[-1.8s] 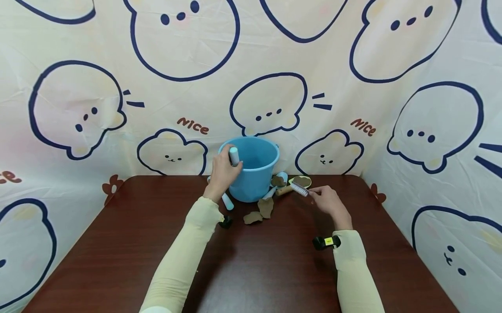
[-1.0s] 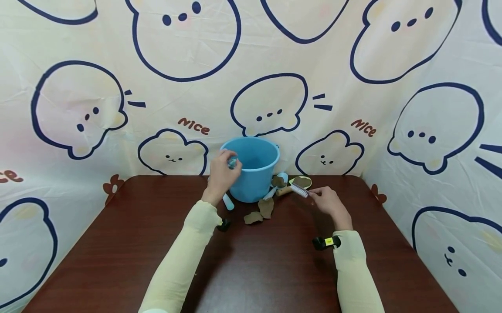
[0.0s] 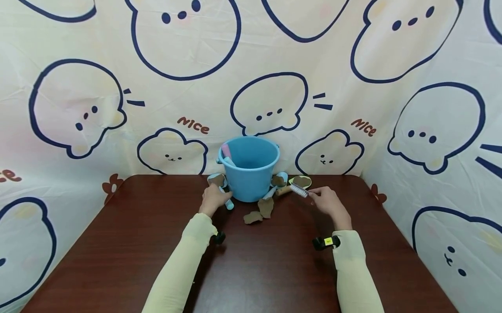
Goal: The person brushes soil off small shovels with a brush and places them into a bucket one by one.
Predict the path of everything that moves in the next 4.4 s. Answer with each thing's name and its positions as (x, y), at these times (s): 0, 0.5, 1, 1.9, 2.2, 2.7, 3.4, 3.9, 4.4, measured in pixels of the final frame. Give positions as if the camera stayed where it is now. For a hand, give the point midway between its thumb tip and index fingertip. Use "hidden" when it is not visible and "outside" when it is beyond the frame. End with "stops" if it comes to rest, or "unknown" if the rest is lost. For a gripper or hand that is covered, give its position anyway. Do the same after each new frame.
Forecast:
pink cleaning brush: (301, 191) (301, 192) (301, 192) (297, 192) (288, 194) (272, 195) (250, 191) (240, 195) (247, 194)
light blue plastic shovel: (220, 188) (219, 188) (217, 187) (212, 197) (216, 203) (231, 205) (234, 201) (230, 202) (235, 202)
left hand: (221, 194) (214, 201) (210, 198) (200, 205) (204, 209) (217, 212) (222, 208) (224, 205) (227, 206)
right hand: (304, 194) (304, 194) (304, 194) (299, 193) (291, 195) (274, 196) (253, 194) (241, 201) (245, 201)

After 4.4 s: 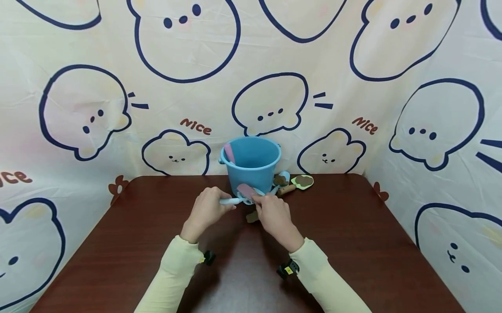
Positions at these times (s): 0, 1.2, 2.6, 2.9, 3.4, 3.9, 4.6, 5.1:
pink cleaning brush: (249, 193) (243, 196) (249, 196) (254, 193) (245, 192) (248, 196) (253, 192) (258, 189)

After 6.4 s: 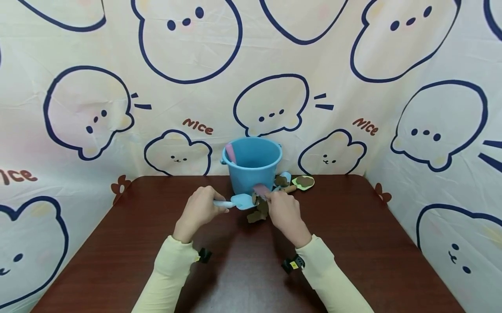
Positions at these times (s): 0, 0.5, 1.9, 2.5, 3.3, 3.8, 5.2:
pink cleaning brush: (263, 191) (262, 188) (250, 192) (270, 192) (252, 206) (245, 206) (263, 198)
light blue plastic shovel: (235, 203) (235, 201) (232, 197) (235, 195) (237, 193) stops
right hand: (264, 203) (258, 196) (248, 205) (270, 202) (257, 213) (250, 211) (263, 202)

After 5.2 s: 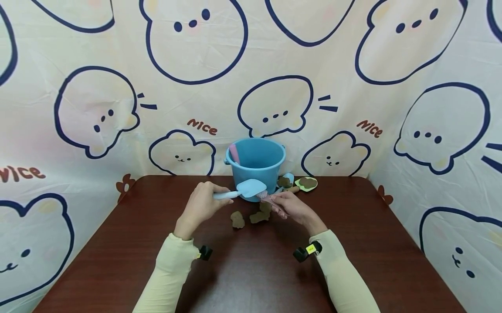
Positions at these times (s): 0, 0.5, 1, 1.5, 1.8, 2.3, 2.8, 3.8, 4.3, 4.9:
pink cleaning brush: (267, 198) (255, 202) (253, 201) (266, 197) (270, 194) (270, 195) (255, 203) (271, 194) (256, 201) (268, 196)
right hand: (266, 202) (260, 207) (256, 206) (263, 201) (268, 196) (267, 199) (258, 207) (269, 198) (260, 205) (267, 199)

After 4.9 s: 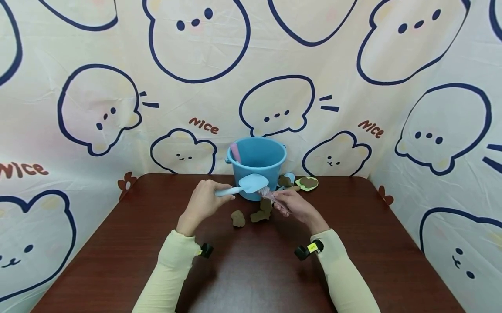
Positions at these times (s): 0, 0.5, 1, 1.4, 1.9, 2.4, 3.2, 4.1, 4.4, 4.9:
pink cleaning brush: (268, 195) (275, 190) (282, 191) (293, 189) (309, 183) (321, 185) (324, 186) stops
light blue plastic shovel: (242, 187) (241, 186) (242, 190) (244, 189) (245, 186) (244, 181) (242, 161) stops
left hand: (228, 193) (227, 192) (228, 195) (231, 195) (232, 192) (229, 187) (230, 163) (237, 155) stops
right hand: (268, 198) (274, 195) (284, 195) (296, 195) (311, 186) (321, 188) (325, 189) stops

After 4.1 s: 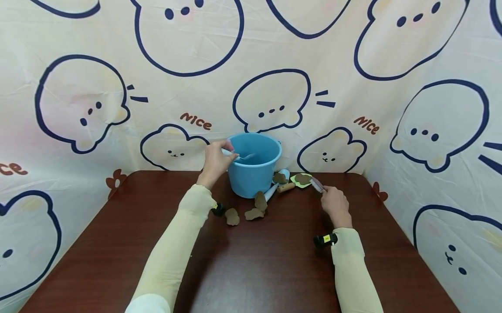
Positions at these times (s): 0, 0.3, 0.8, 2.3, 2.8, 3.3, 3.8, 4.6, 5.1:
left hand: (231, 152) (233, 153) (232, 153) (271, 185) (275, 202) (265, 204) (264, 203) (261, 204) (264, 200)

